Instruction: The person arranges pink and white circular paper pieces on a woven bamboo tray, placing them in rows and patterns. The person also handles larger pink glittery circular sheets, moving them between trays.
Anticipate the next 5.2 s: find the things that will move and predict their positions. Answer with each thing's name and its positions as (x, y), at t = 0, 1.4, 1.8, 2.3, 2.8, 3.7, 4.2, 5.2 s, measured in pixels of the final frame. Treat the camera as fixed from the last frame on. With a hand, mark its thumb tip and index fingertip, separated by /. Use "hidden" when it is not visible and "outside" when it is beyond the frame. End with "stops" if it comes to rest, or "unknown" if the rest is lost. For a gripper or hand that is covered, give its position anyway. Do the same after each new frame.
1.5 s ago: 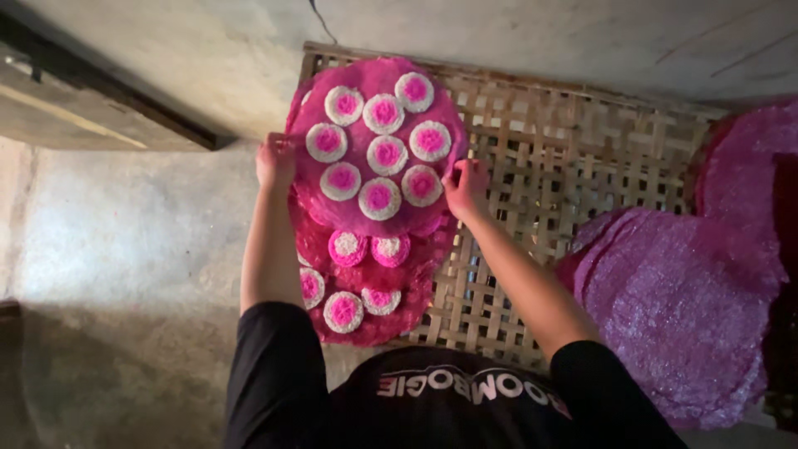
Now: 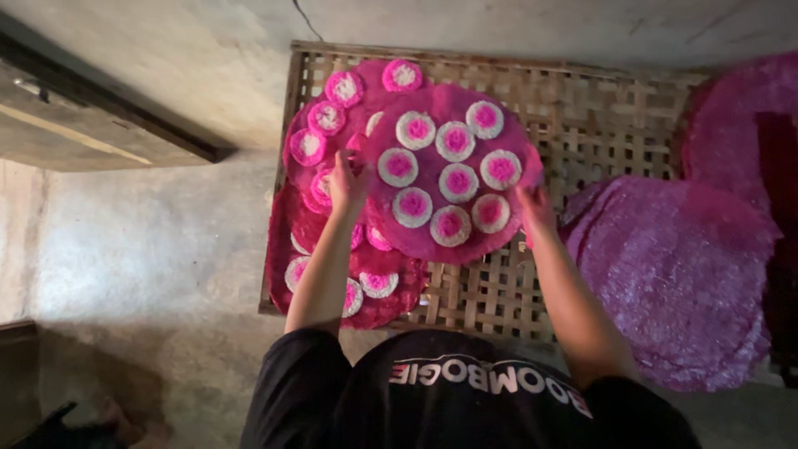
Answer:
pink glittery round sheet: (449, 172) outside outside outside stops
white disc with pink center: (500, 170) outside outside outside outside outside outside outside
white disc with pink center: (485, 120) outside outside outside outside outside outside outside
white disc with pink center: (455, 141) outside outside outside outside outside outside outside
white disc with pink center: (415, 130) outside outside outside stops
white disc with pink center: (398, 166) outside outside outside stops
white disc with pink center: (459, 182) outside outside outside stops
white disc with pink center: (413, 207) outside outside outside stops
white disc with pink center: (450, 226) outside outside outside stops
white disc with pink center: (490, 213) outside outside outside stops
left hand: (362, 165)/(355, 157) outside outside outside outside outside outside outside
right hand: (520, 188)/(525, 182) outside outside outside outside outside outside outside

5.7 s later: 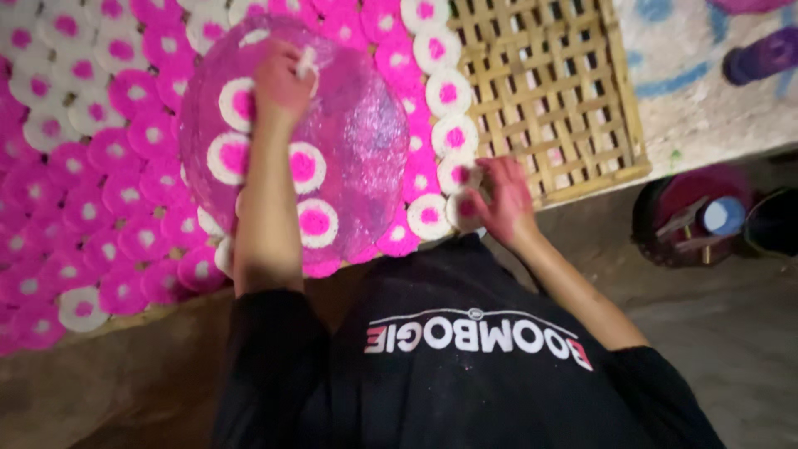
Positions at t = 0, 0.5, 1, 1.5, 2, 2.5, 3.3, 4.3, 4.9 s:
pink glittery round sheet: (294, 143) (294, 143) (294, 143) (294, 143) (294, 143) (294, 143) (294, 143) (309, 108) (325, 86)
white disc with pink center: (466, 208) (460, 183) stops
white disc with pink center: (303, 69) (484, 14) outside outside stops
white disc with pink center: (239, 102) (239, 102) (274, 47) outside stops
white disc with pink center: (303, 167) (303, 167) (303, 167) (304, 146) (306, 122) (482, 29) outside stops
white disc with pink center: (232, 158) (232, 158) (232, 158) (232, 158) (232, 158) (232, 158) (371, 45) outside outside
white disc with pink center: (264, 188) (264, 188) (264, 188) (264, 188) (264, 188) (264, 188) (264, 188) (283, 139) (407, 117)
left hand: (317, 74)/(307, 62) (302, 47)/(258, 25) (279, 42)/(268, 42) (337, 88)/(322, 66) (314, 115)/(301, 112) (319, 84)/(296, 70) (386, 57)/(369, 53) (286, 133)/(279, 130) (384, 148)/(366, 123)
right hand: (467, 188)/(473, 163) (475, 20)/(476, 4) outside outside outside (485, 30)/(487, 14) (432, 31)/(411, 55) (482, 4)/(471, 6) (410, 113)/(409, 108)

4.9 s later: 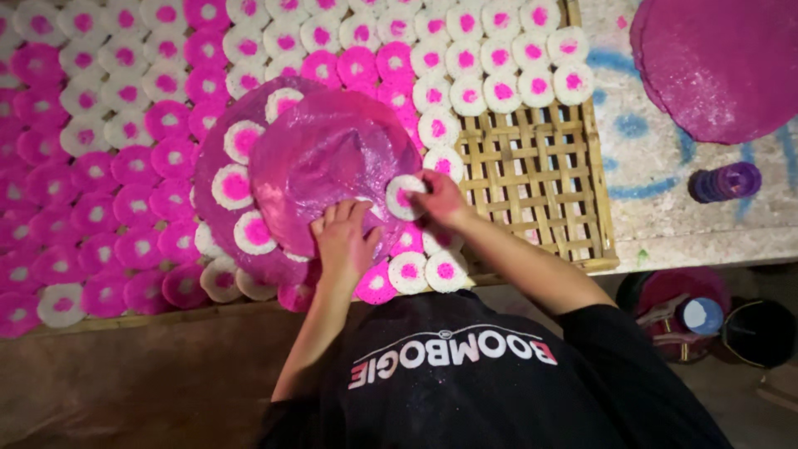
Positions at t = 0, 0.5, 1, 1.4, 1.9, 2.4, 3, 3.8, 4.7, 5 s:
pink glittery round sheet: (334, 168) (334, 176) (330, 174) (327, 185) (319, 192) (321, 199) (617, 59) (722, 44) stops
white disc with pink center: (407, 197) (475, 137) (459, 140) stops
white disc with pink center: (370, 210) (370, 210) (370, 210) (369, 222) (512, 127) (486, 133) stops
white disc with pink center: hidden hidden hidden hidden hidden hidden (386, 219) hidden (521, 126) (527, 134)
white disc with pink center: hidden hidden hidden hidden hidden hidden (343, 170) (343, 170) (343, 170) (334, 217)
left hand: (382, 230)/(367, 207) (328, 232)/(274, 212) (280, 231)/(265, 219) (246, 236)/(232, 220) (245, 245)/(210, 235) (254, 223)/(192, 208) (460, 220)/(404, 185) (333, 177)/(309, 175) (315, 223)/(302, 205) (327, 219)/(316, 210)
right hand: (410, 195)/(410, 188) (480, 138)/(486, 123) (430, 165)/(431, 138) (382, 214)/(382, 194) (514, 125)/(518, 114) (506, 132)/(527, 109) (749, 13)/(767, 4) unknown

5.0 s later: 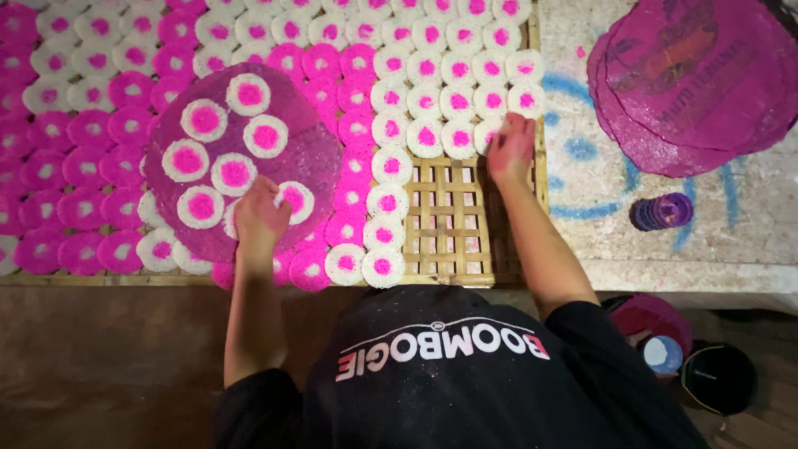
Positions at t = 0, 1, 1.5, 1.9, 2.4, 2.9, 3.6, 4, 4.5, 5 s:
white disc with pink center: (293, 202) (517, 137) (512, 140) (512, 136) stops
white disc with pink center: (266, 136) (266, 136) (266, 136) (266, 136) (288, 142) (407, 175) (412, 166) stops
white disc with pink center: (233, 173) (233, 173) (233, 173) (233, 173) (233, 173) (241, 181) (346, 204) (403, 210) (413, 200) (413, 200)
white disc with pink center: (186, 160) (186, 160) (186, 160) (186, 160) (186, 160) (186, 160) (186, 160) (186, 160) (194, 156) (407, 216)
white disc with pink center: (237, 220) (237, 220) (237, 220) (237, 220) (237, 220) (237, 220) (237, 220) (237, 220) (237, 220) (298, 226)
left hand: (285, 202)/(275, 191) (312, 194)/(289, 168) (316, 202)/(290, 176) (310, 195)/(304, 189) (293, 154)/(282, 146) (244, 173)/(216, 154) (318, 219)/(313, 206) (198, 191)/(154, 177) (194, 158)/(161, 133) (255, 211)/(235, 183)
right hand: (497, 134)/(509, 116) (517, 140)/(535, 119) (500, 116)/(511, 111) (483, 116)/(484, 108) (370, 182)/(365, 177) (414, 174)/(414, 158) (383, 187)/(375, 192) (402, 215)/(402, 196) (379, 196)/(378, 170) (401, 217)/(403, 198)

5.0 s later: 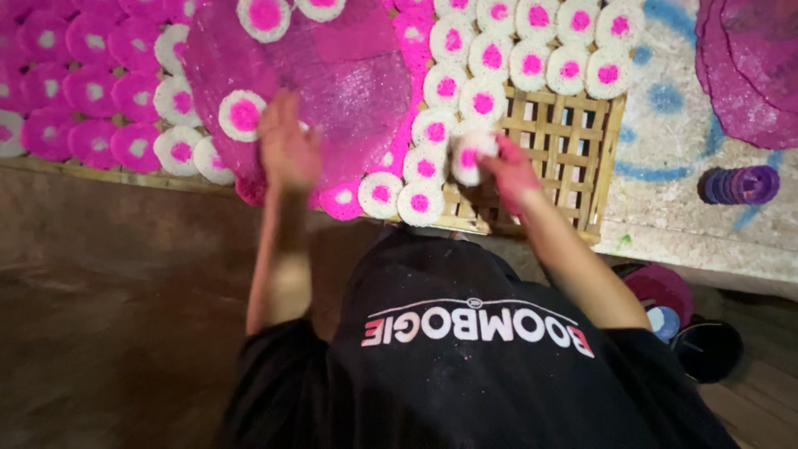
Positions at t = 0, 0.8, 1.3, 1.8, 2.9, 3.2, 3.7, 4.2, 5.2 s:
pink glittery round sheet: (297, 81) (297, 81) (297, 81) (297, 81) (297, 81) (297, 81) (297, 81) (297, 81) (398, 86)
white disc with pink center: (471, 156) (469, 167) (467, 172) (467, 172) (467, 172) (467, 172) (467, 172) hidden hidden
white disc with pink center: (346, 158) (441, 176) (452, 206) (466, 205) stops
white disc with pink center: (243, 115) (243, 115) (239, 112) (393, 129) hidden hidden (524, 105) hidden hidden
white disc with pink center: (320, 5) (320, 5) (320, 5) (320, 5) (407, 12) (525, 103) (561, 108) (570, 104) hidden
white disc with pink center: (263, 15) (263, 15) (263, 15) (263, 15) (263, 15) (263, 15) (287, 28) (524, 114) (564, 129)
left hand: (322, 126)/(304, 91) (420, 190)/(415, 162) (244, 123)/(207, 99) (400, 148)/(389, 124) (417, 33)/(400, 24) (390, 36)/(370, 9) (283, 40)/(264, 9) (515, 126)/(513, 84) (486, 130)/(483, 124)
right hand: (473, 155)/(474, 135) (466, 167)/(447, 167) (462, 204)/(462, 184) (474, 168)/(448, 168) (505, 94)/(492, 90) (541, 105)/(542, 91) (569, 105)/(587, 87) (547, 113)/(547, 99) (499, 85)/(489, 80)

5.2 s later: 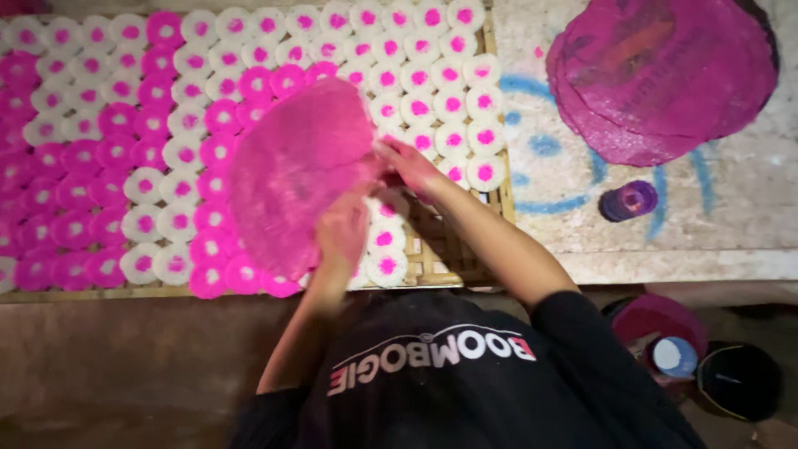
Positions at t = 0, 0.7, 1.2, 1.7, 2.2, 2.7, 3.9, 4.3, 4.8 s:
pink glittery round sheet: (303, 175) (655, 20) (606, 87) hidden hidden hidden hidden hidden hidden
left hand: (365, 201)/(364, 195) (335, 270)/(315, 255) (262, 315)/(239, 302) (33, 448)/(1, 441) outside outside outside outside outside
right hand: (388, 154)/(384, 150) (680, 48)/(700, 34) (575, 79)/(600, 56) (115, 236)/(111, 216) outside outside outside outside outside

